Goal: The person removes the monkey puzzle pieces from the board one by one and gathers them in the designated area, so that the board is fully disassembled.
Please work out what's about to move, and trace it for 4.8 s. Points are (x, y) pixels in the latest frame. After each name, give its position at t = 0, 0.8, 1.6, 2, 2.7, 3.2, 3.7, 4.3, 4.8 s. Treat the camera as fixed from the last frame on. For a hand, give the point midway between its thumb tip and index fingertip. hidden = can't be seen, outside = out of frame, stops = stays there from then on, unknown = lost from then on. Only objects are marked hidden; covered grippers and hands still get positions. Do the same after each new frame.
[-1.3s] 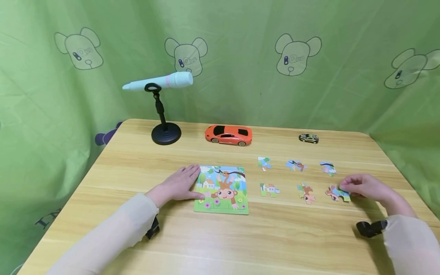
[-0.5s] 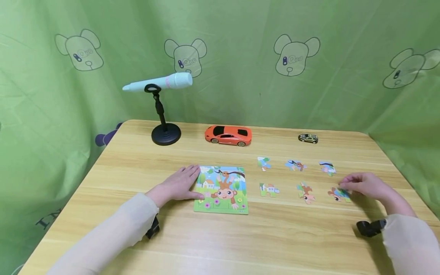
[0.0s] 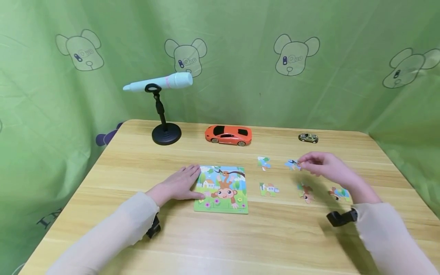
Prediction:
green corner puzzle piece with two flowers: (203, 202) (203, 202) (203, 202) (203, 202) (205, 198) (239, 208) (270, 224) (276, 230) (273, 230)
right hand: (309, 163) (233, 188) (217, 195) (218, 197) (220, 190) (251, 198) (281, 214) (285, 219) (266, 205)

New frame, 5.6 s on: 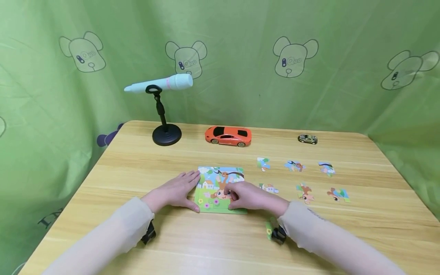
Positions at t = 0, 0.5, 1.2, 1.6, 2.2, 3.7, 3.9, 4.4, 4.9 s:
green edge puzzle piece with pink flower: (221, 203) (220, 203) (225, 200) (256, 201) (302, 221) (318, 239) hidden hidden hidden
right hand: (237, 201) (237, 200) (243, 193) (274, 195) (318, 213) (267, 193) (254, 195) (246, 197) (245, 198)

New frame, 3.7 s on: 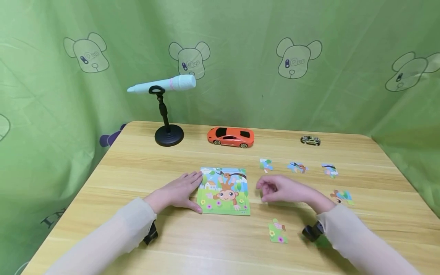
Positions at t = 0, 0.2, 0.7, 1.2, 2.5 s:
right hand: (270, 194) (256, 197) (248, 198) (248, 199) (257, 186)

